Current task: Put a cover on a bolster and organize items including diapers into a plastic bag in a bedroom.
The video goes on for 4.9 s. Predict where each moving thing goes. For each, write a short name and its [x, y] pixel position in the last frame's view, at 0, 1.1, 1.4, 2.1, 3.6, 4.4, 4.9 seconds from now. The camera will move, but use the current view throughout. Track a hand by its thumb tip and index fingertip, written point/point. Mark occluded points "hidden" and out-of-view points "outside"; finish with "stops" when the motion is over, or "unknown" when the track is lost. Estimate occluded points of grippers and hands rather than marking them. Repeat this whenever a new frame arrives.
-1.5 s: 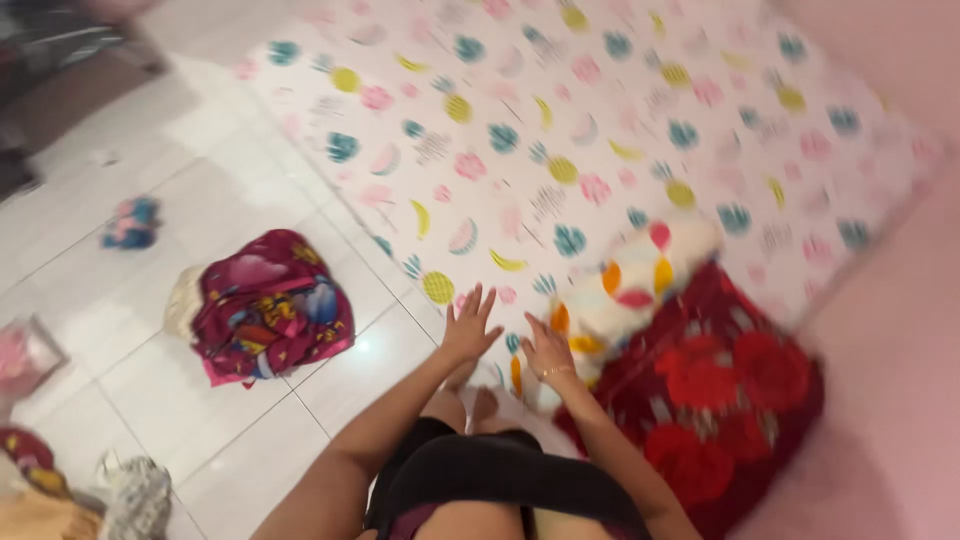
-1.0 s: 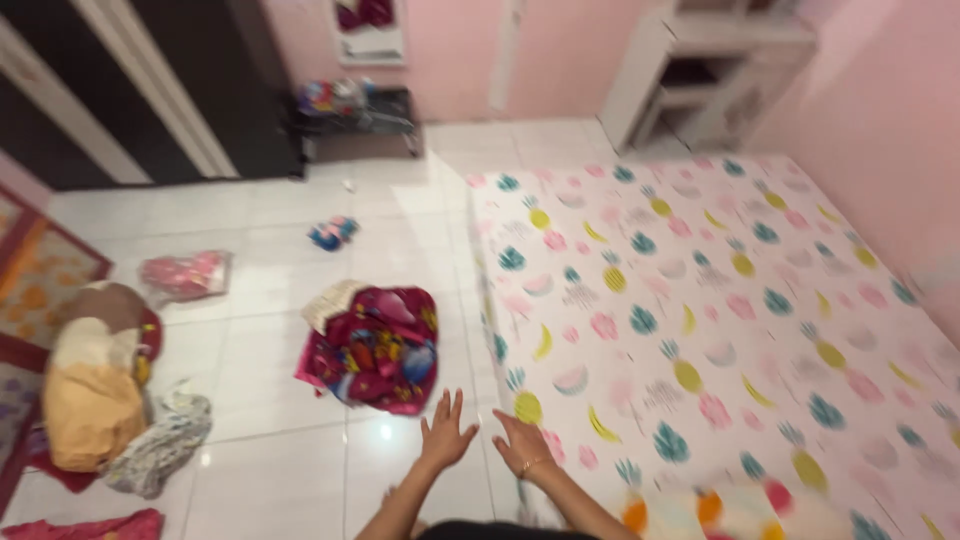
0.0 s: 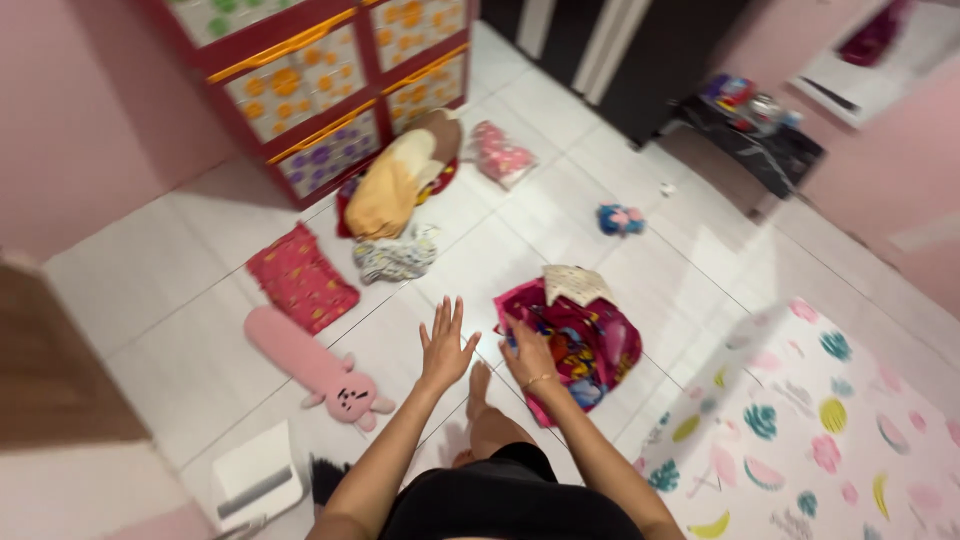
left hand: [480, 337]/[457, 299] [422, 176]/[385, 144] [409, 147]/[372, 113] [374, 94]/[338, 55] [410, 38]/[381, 13] [418, 120]/[401, 100] [416, 130]/[400, 110]
right hand: [500, 344]/[508, 315] [439, 164]/[433, 138] [453, 124]/[465, 83] [412, 80]/[428, 41] [448, 50]/[446, 47] [426, 160]/[431, 171] [422, 179]/[426, 187]

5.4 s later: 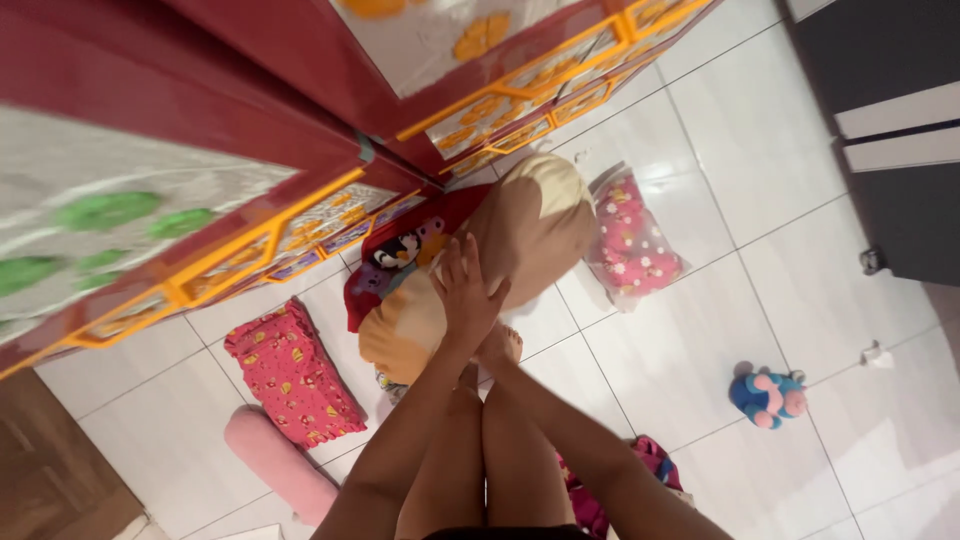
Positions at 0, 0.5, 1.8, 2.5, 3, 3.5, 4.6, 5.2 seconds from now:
brown, cream and yellow bolster: [477, 273] [482, 381] outside outside outside outside outside outside
left hand: [510, 274]/[471, 231] [530, 336]/[508, 323] outside outside outside outside outside outside
right hand: [458, 314]/[460, 308] [433, 446]/[430, 423] outside outside outside outside outside outside

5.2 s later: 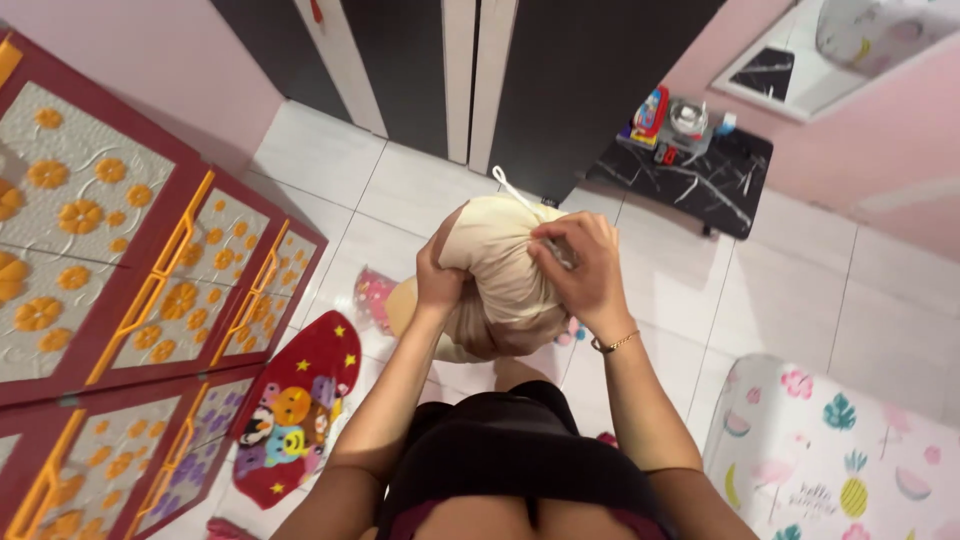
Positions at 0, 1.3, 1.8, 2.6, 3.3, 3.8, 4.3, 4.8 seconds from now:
brown, cream and yellow bolster: [495, 279] [512, 132] [519, 113] [517, 114] [505, 112] [499, 102] [506, 107] [516, 100]
left hand: [464, 250]/[466, 210] [484, 147]/[478, 122] [498, 126]/[494, 106] [492, 136]/[491, 112] [480, 132]/[477, 109] [479, 120]/[472, 91] [480, 125]/[476, 105] [488, 111]/[486, 91]
right hand: [530, 247]/[538, 235] [544, 100]/[550, 85] [546, 88]/[553, 63] [539, 87]/[543, 61] [524, 86]/[527, 61] [520, 84]/[523, 57] [525, 79]/[530, 53] [535, 79]/[543, 52]

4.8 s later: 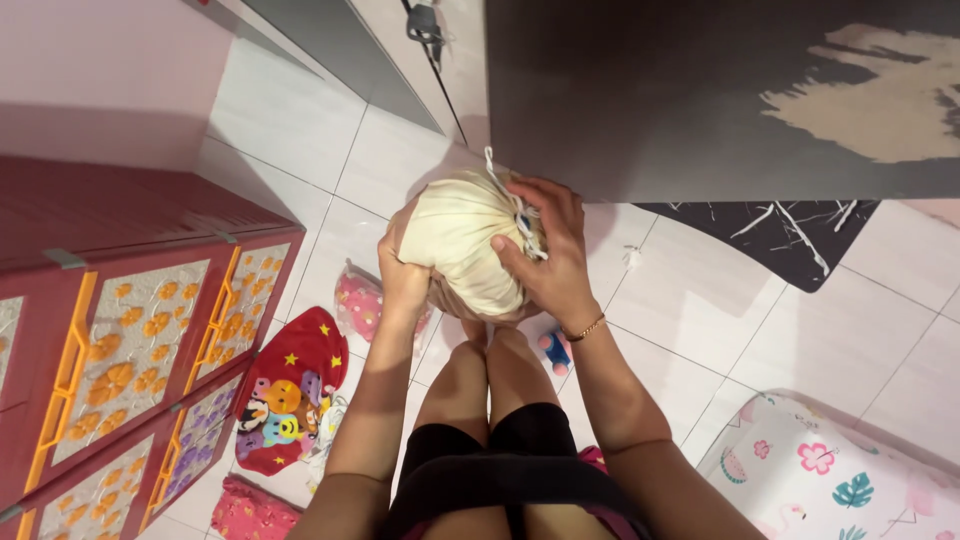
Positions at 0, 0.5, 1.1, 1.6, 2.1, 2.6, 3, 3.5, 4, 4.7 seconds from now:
brown, cream and yellow bolster: [468, 247] [477, 249] [503, 241] [518, 237] [505, 236] [499, 228] [501, 224] [495, 222] [495, 220] [472, 223]
left hand: [433, 235]/[432, 201] [459, 240]/[458, 207] [516, 315]/[476, 195] [523, 283]/[487, 222] [506, 263]/[484, 219] [499, 261]/[472, 214] [501, 258]/[473, 211] [500, 254]/[468, 208] [501, 252]/[470, 206] [479, 252]/[456, 210]
right hand: [493, 241]/[513, 188] [479, 267]/[508, 181] [502, 238]/[515, 222] [512, 258]/[538, 226] [514, 244]/[544, 220] [506, 241]/[536, 213] [506, 235]/[538, 210] [503, 231]/[533, 204] [501, 229]/[534, 200] [458, 272]/[509, 176]

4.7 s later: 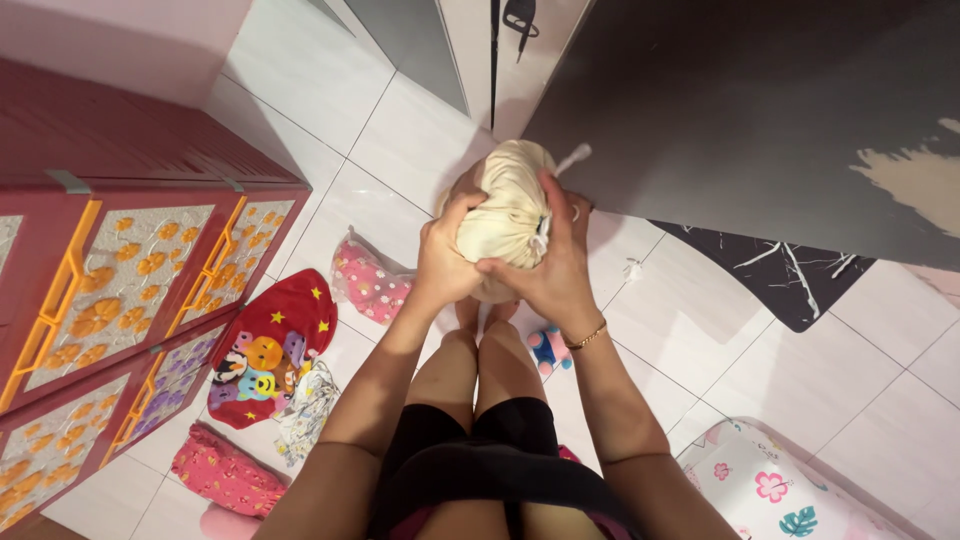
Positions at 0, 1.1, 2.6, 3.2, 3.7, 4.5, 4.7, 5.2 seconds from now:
brown, cream and yellow bolster: [502, 214] [492, 345] outside outside outside outside outside outside
left hand: [503, 245]/[487, 199] [481, 332]/[458, 262] outside outside outside outside outside outside
right hand: [481, 262]/[551, 174] [520, 346]/[517, 253] outside outside outside outside outside outside

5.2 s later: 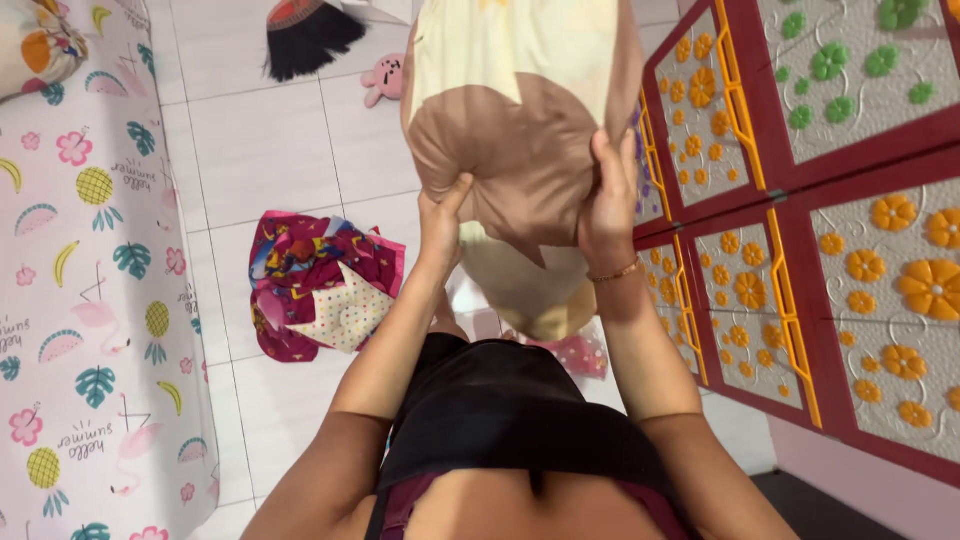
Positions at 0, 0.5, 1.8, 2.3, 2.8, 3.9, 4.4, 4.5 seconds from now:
brown, cream and yellow bolster: [522, 158] [447, 103] outside outside outside outside outside outside
left hand: [466, 175]/[467, 157] [381, 127]/[388, 111] outside outside outside [125, 15]/[93, 4] outside outside
right hand: [610, 137]/[599, 115] [497, 27]/outside outside outside outside outside outside outside

